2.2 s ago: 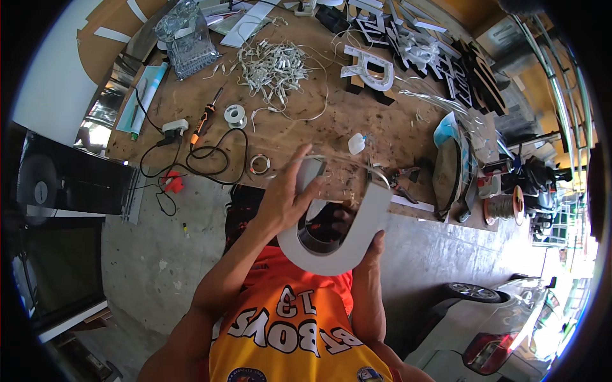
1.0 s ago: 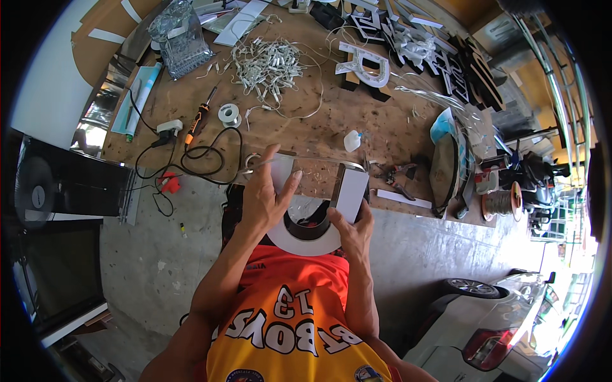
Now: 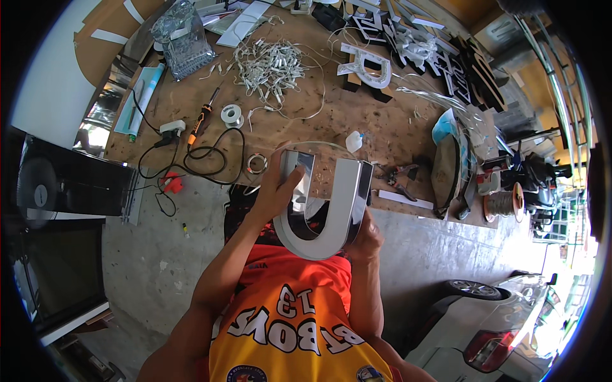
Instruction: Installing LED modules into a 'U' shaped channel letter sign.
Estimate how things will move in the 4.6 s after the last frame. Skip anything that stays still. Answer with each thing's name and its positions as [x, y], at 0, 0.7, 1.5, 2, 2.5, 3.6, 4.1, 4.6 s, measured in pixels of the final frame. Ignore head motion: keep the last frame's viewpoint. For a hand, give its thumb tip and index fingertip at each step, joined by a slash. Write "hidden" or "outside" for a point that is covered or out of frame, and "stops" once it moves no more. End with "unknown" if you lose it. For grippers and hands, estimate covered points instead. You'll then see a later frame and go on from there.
U-shaped channel letter: [320, 208] [332, 184] [337, 178] [321, 163] [321, 159] [324, 165] stops
short white lead wire of the letter: [316, 143] [316, 143] [237, 166] [230, 162] [258, 133] [248, 180] [239, 182] [245, 188]
left hand: [303, 170]/[290, 144] [310, 179]/[309, 158] [270, 200]/[268, 194] [227, 176]/[227, 169] [262, 146]/[260, 148] [247, 167]/[251, 171] [200, 161]/[205, 167] [233, 161]/[231, 157]
right hand: [370, 222]/[346, 195] [318, 224]/[306, 193] [293, 190]/[301, 183] [284, 185]/[300, 168] [282, 147]/[295, 128] [277, 178]/[276, 178] [295, 176]/[293, 178] [308, 179]/[306, 182]

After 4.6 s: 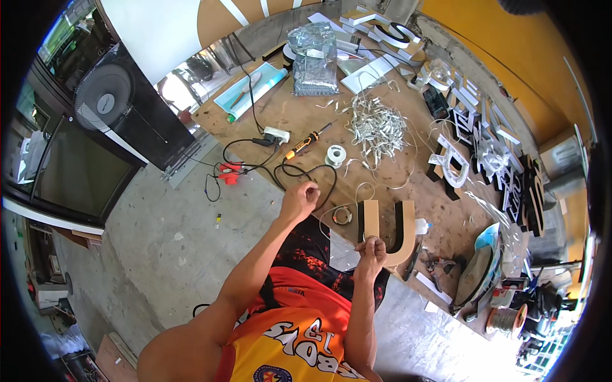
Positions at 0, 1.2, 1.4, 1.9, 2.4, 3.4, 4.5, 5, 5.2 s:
short white lead wire of the letter: [322, 222] [344, 245] [349, 240] [337, 227] [336, 224] [333, 220] [389, 233] stops
long thin white power wire: [413, 172] [412, 171] [413, 168] [403, 115] [384, 80] [397, 90] [415, 195] [408, 194] [409, 195]
left hand: [318, 193]/[316, 188] [394, 184]/[395, 181] [394, 188]/[395, 186] [370, 119]/[376, 115] [378, 35]/[384, 31] [355, 116]/[352, 112] [365, 235]/[363, 234] [357, 225]/[350, 224] [358, 226]/[352, 225]

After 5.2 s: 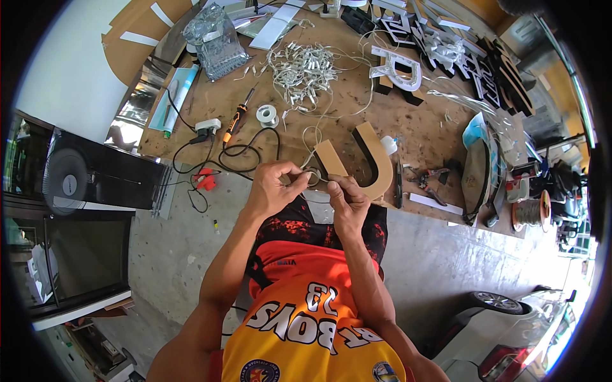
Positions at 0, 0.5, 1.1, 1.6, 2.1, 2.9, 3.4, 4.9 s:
short white lead wire of the letter: [316, 175] [315, 176] [321, 173] [322, 183] [319, 186] [313, 183] [315, 186] [323, 185]
left hand: [306, 176]/[300, 178] [307, 176]/[303, 175] [307, 185]/[311, 176] [324, 192]/[325, 183] [318, 190]/[317, 187] [317, 182]/[316, 173] [319, 185]/[315, 176] [324, 193]/[322, 192]
right hand: [329, 184]/[328, 177] [326, 184]/[328, 177] [347, 176]/[342, 181] [344, 177]/[339, 179] [335, 182]/[332, 181] [325, 186]/[321, 182] [322, 192]/[319, 191] [337, 181]/[331, 182]

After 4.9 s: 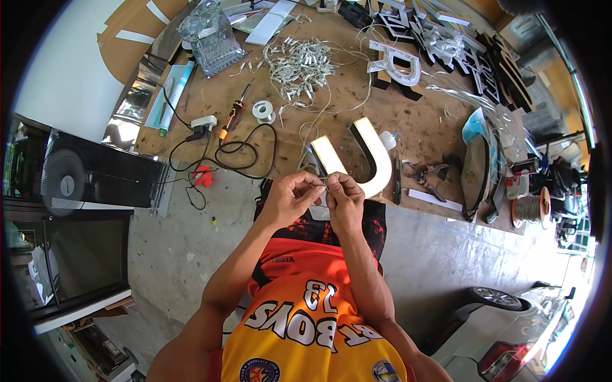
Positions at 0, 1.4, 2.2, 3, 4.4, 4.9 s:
short white lead wire of the letter: [320, 181] [312, 186] [301, 189] [302, 191] [300, 180] [301, 181]
left hand: [322, 189]/[319, 188] [307, 188]/[316, 183] [296, 182]/[297, 181] [303, 179]/[293, 182] [288, 219]/[299, 213] [297, 177]/[298, 180]
right hand: [334, 177]/[328, 178] [317, 184]/[321, 180] [307, 191]/[313, 177] [309, 197]/[306, 191] [319, 169]/[316, 166] [311, 178]/[310, 173]

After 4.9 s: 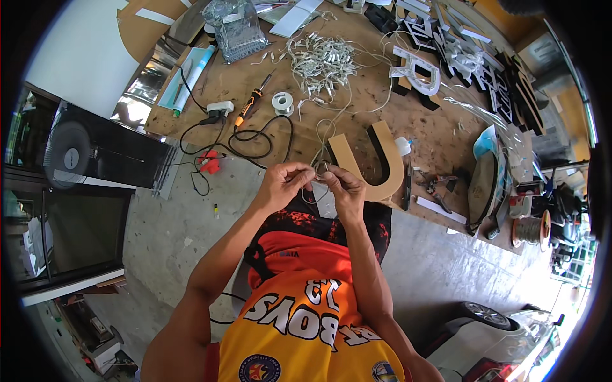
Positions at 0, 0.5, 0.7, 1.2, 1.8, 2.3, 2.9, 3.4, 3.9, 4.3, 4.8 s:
short white lead wire of the letter: [315, 177] [315, 175] [314, 175] [316, 172] [311, 171] [298, 170] stops
left hand: [313, 172]/[313, 175] [311, 171]/[310, 174] [311, 175]/[309, 177] [305, 185]/[315, 180] [287, 198]/[279, 200] [263, 181]/[259, 177] [341, 165]/[330, 143] stops
right hand: [325, 175]/[325, 169] [324, 176]/[324, 171] [324, 175]/[323, 173] [315, 184]/[315, 186] [298, 209]/[296, 196] [347, 144]/[351, 134] [334, 142]/[342, 141] [339, 142]/[341, 142] stops

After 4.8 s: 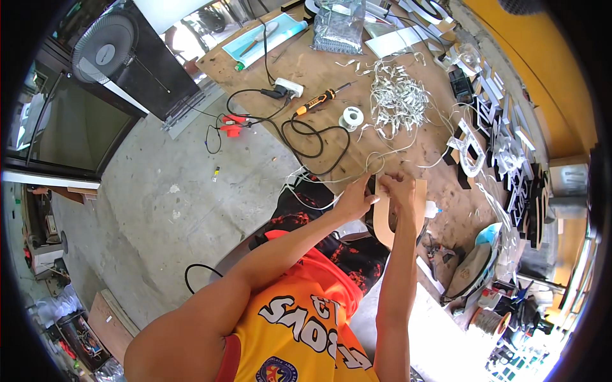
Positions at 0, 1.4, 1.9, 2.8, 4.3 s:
short white lead wire of the letter: [330, 181] [336, 195] [346, 190] [321, 197] [330, 182]
long thin white power wire: [400, 149] [399, 154] [399, 156] [392, 155] [380, 154]
left hand: [375, 199]/[370, 174] [308, 202]/[300, 194] [328, 211]/[322, 206] [271, 163]/[274, 165] [269, 182]/[275, 176]
right hand: [384, 178]/[384, 176] [391, 178]/[394, 173] [396, 233]/[407, 226] [369, 230]/[391, 218] [278, 182]/[279, 181]

